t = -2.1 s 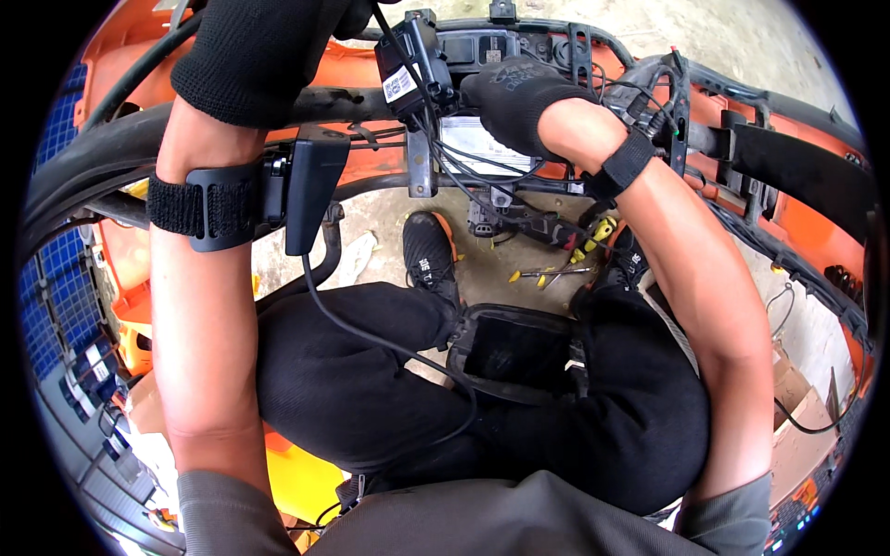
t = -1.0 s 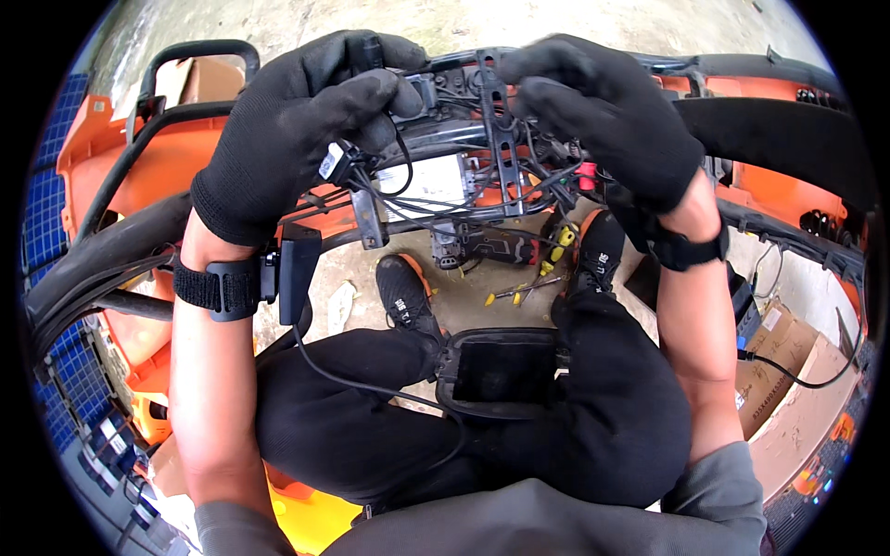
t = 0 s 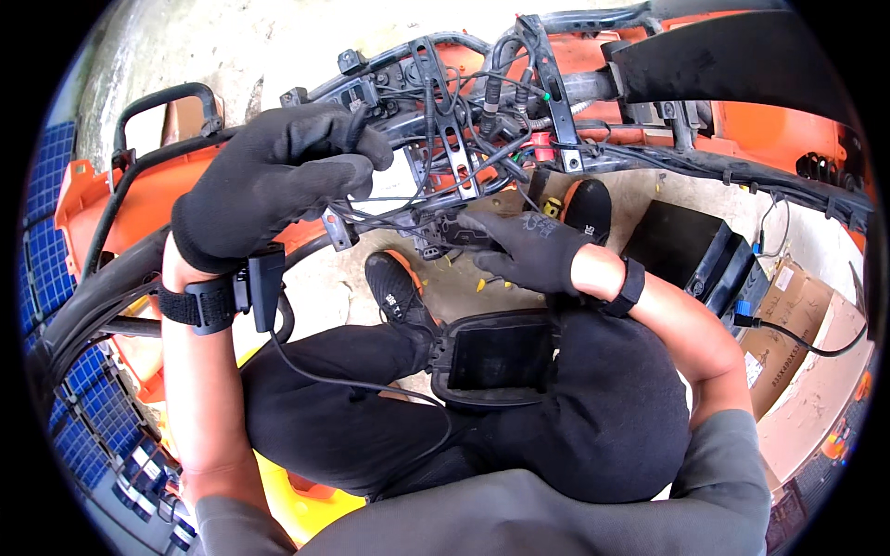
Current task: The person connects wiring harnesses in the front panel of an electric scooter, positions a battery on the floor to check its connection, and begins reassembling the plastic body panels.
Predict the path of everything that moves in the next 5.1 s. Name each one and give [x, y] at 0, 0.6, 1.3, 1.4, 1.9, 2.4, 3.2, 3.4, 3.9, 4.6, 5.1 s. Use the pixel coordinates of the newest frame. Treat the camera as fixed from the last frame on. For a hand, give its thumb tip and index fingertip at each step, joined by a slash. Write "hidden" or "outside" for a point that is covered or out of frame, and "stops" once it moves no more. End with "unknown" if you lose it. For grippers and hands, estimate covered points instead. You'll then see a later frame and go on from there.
small black electronic module with white label: hidden [279, 182] [287, 163] [287, 162] [291, 154] [290, 159] [289, 165] [303, 156] [308, 145] [297, 142] [299, 118]
pair of black cables with green and black connectors: [356, 122] [281, 83] [365, 82] [386, 59] [290, 32] [337, 34] [398, 76] [398, 76] hidden hidden [465, 13]
left hand: [361, 157]/[379, 152] [306, 110]/[341, 110] [379, 132]/[401, 117] [396, 140]/[412, 127] [326, 71]/[347, 84] [337, 64]/[369, 48] [284, 137]/[269, 123] [298, 131]/[288, 130] [302, 179]/[297, 103] [299, 159]/[293, 111] [301, 147]/[289, 99]
right hand: [486, 256]/[468, 214] [456, 232]/[440, 206] [439, 185]/[413, 147] [421, 117]/[403, 80] [434, 177]/[410, 121] [446, 196]/[437, 175] [371, 166]/[368, 155] [389, 150]/[394, 145] [399, 137]/[412, 134] [410, 119]/[409, 115] [475, 23]/[481, 6]

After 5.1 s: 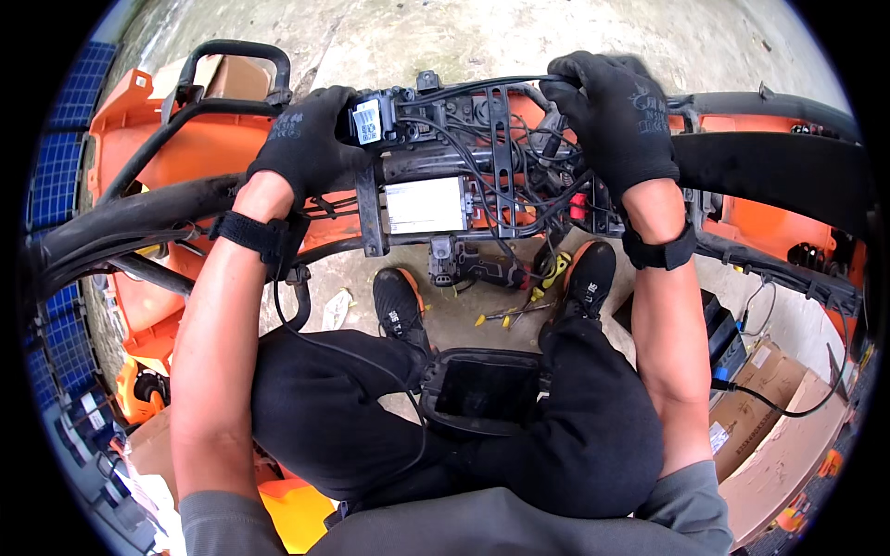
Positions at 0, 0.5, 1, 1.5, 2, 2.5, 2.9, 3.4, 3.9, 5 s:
small black electronic module with white label: [369, 121] [377, 127] [384, 124] [383, 130] [380, 137] [380, 140] [382, 141] [378, 147] [375, 139] [360, 152]
pair of black cables with green and black connectors: [556, 78] [586, 96] [617, 98] [617, 104] [620, 90] [606, 88] [616, 93] [609, 115] [580, 111] [331, 94]
left hand: [356, 149]/[356, 99] [365, 158]/[361, 108] [373, 155]/[365, 104] [364, 161]/[365, 100] [355, 169]/[368, 96] [355, 173]/[368, 98] [353, 168]/[370, 95] [342, 168]/[359, 99] [530, 151]/[542, 120] [269, 54]/[295, 9]
right hand: [552, 85]/[559, 70] [591, 103]/[586, 95] [615, 98]/[607, 81] [628, 124]/[607, 89] [625, 124]/[602, 75] [609, 137]/[587, 73] [613, 116]/[596, 73] [614, 120]/[597, 94] [608, 110]/[585, 81] [570, 267]/[560, 252]

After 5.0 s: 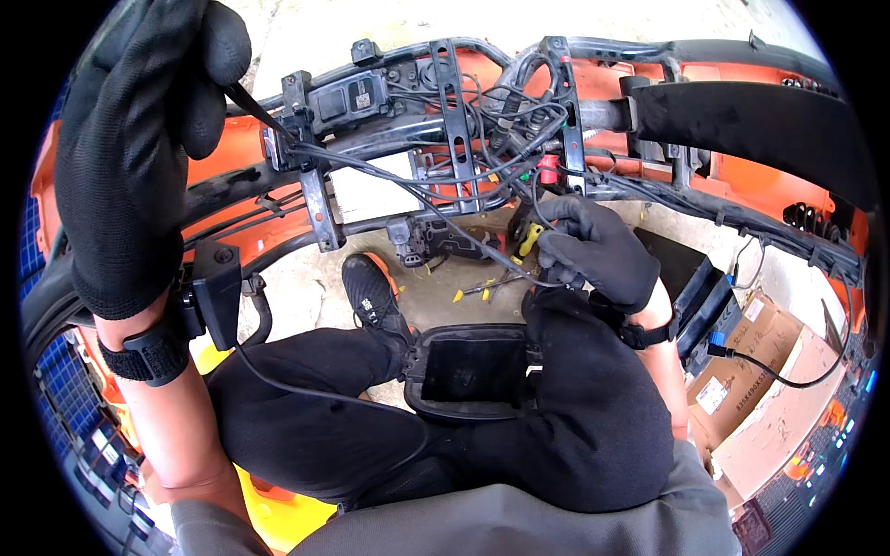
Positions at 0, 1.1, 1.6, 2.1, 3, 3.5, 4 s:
small black electronic module with white label: [282, 147] [249, 161] [299, 148] [276, 140] [273, 158] [274, 158] [299, 149]
pair of black cables with green and black connectors: [234, 92] [265, 96] outside outside [303, 33] [295, 14] outside
right hand: [547, 240]/[535, 223] [576, 220]/[561, 199] [566, 228]/[554, 209] [568, 227]/[555, 204] [575, 220]/[562, 201] [579, 221]/[566, 201] [599, 220]/[581, 197]

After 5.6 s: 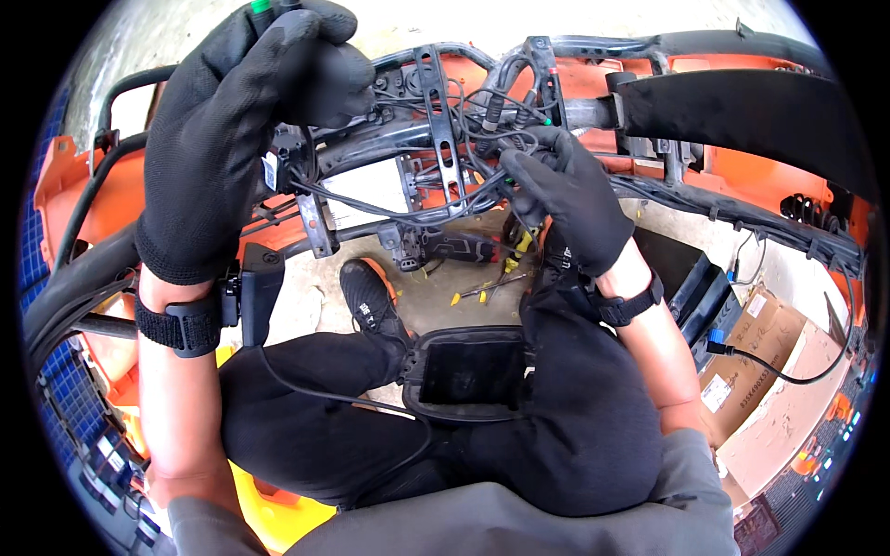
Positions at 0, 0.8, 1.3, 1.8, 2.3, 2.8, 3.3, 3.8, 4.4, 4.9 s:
small black electronic module with white label: [280, 168] [280, 164] hidden hidden hidden hidden hidden hidden [263, 123] hidden
pair of black cables with green and black connectors: [271, 11] [282, 16] [383, 96] [380, 109] [334, 63] [334, 45] [375, 82] [394, 115] [427, 102] [362, 40]
left hand: [258, 104]/[300, 24] [297, 77]/[347, 18] [382, 123]/[425, 71] [404, 123]/[427, 82] [357, 78]/[398, 43] [346, 66]/[387, 37] [384, 100]/[420, 65] [401, 128]/[436, 76] [415, 123]/[452, 69] [367, 73]/[402, 23]
right hand: [516, 153]/[515, 146] [550, 164]/[542, 139] [531, 165]/[528, 141] [534, 162]/[527, 142] [535, 160]/[526, 141] [539, 157]/[528, 141] [536, 160]/[528, 142] [532, 162]/[522, 144] [542, 165]/[527, 149] [547, 161]/[529, 145]

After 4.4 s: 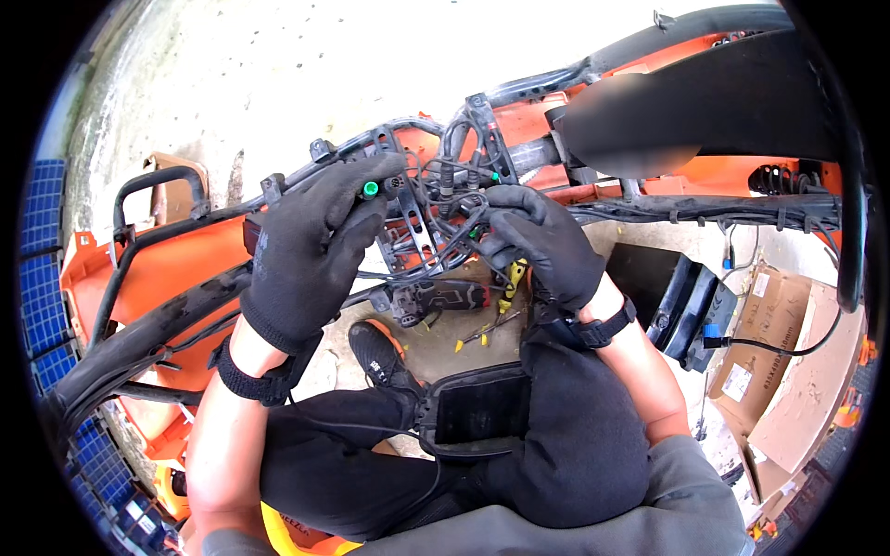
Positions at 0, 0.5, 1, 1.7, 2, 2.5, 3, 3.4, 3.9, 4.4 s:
small black electronic module with white label: [254, 231] hidden hidden hidden hidden [274, 263] stops
pair of black cables with green and black connectors: [382, 186] [317, 146] [322, 131] [433, 199] stops
blue battery plug with black cable: [713, 339] [713, 339] [713, 339] [713, 339] [713, 339] [715, 322] [713, 330] [708, 340] [696, 326] [695, 318]
left hand: [372, 210]/[392, 157] [324, 180]/[343, 128] [315, 176]/[338, 122] [358, 235]/[372, 163] [380, 260]/[395, 219] [418, 315]/[425, 289] [435, 329]/[458, 282] [451, 339]/[455, 324] stops
right hand: [498, 215]/[486, 201] [502, 210]/[487, 198] [506, 207]/[488, 199] [623, 240]/[603, 216] [728, 351]/[725, 331] [706, 330]/[712, 326] [704, 331]/[711, 324] [701, 344]/[705, 334] [689, 330]/[693, 329] [688, 319]/[694, 326]

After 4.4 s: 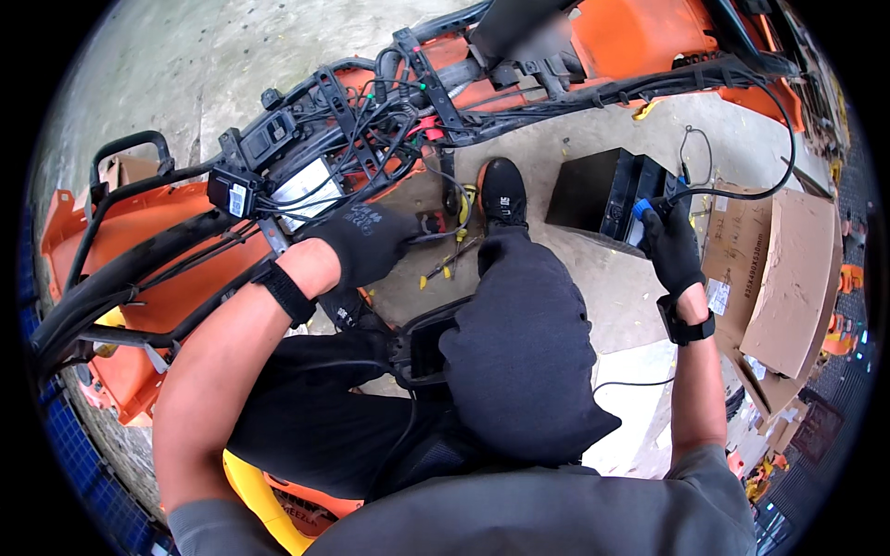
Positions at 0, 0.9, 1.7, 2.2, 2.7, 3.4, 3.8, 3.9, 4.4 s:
blue battery plug with black cable: [651, 208] [642, 205] [626, 209] [626, 210] [623, 212] [621, 212] [609, 210] [614, 210] hidden
left hand: [405, 250]/[411, 237] [385, 240]/[399, 225] [426, 277]/[429, 261] [428, 280]/[433, 261] [427, 286]/[442, 265] [427, 290]/[442, 269] [438, 283]/[451, 260] [437, 282]/[451, 258] [429, 278]/[442, 252]
right hand: [643, 207]/[651, 215] [639, 204]/[642, 207] [624, 204]/[639, 205] [622, 203]/[639, 211] [618, 205]/[637, 220] [632, 220]/[629, 208] [619, 221]/[626, 217] [618, 219]/[625, 212] [613, 220]/[608, 209]

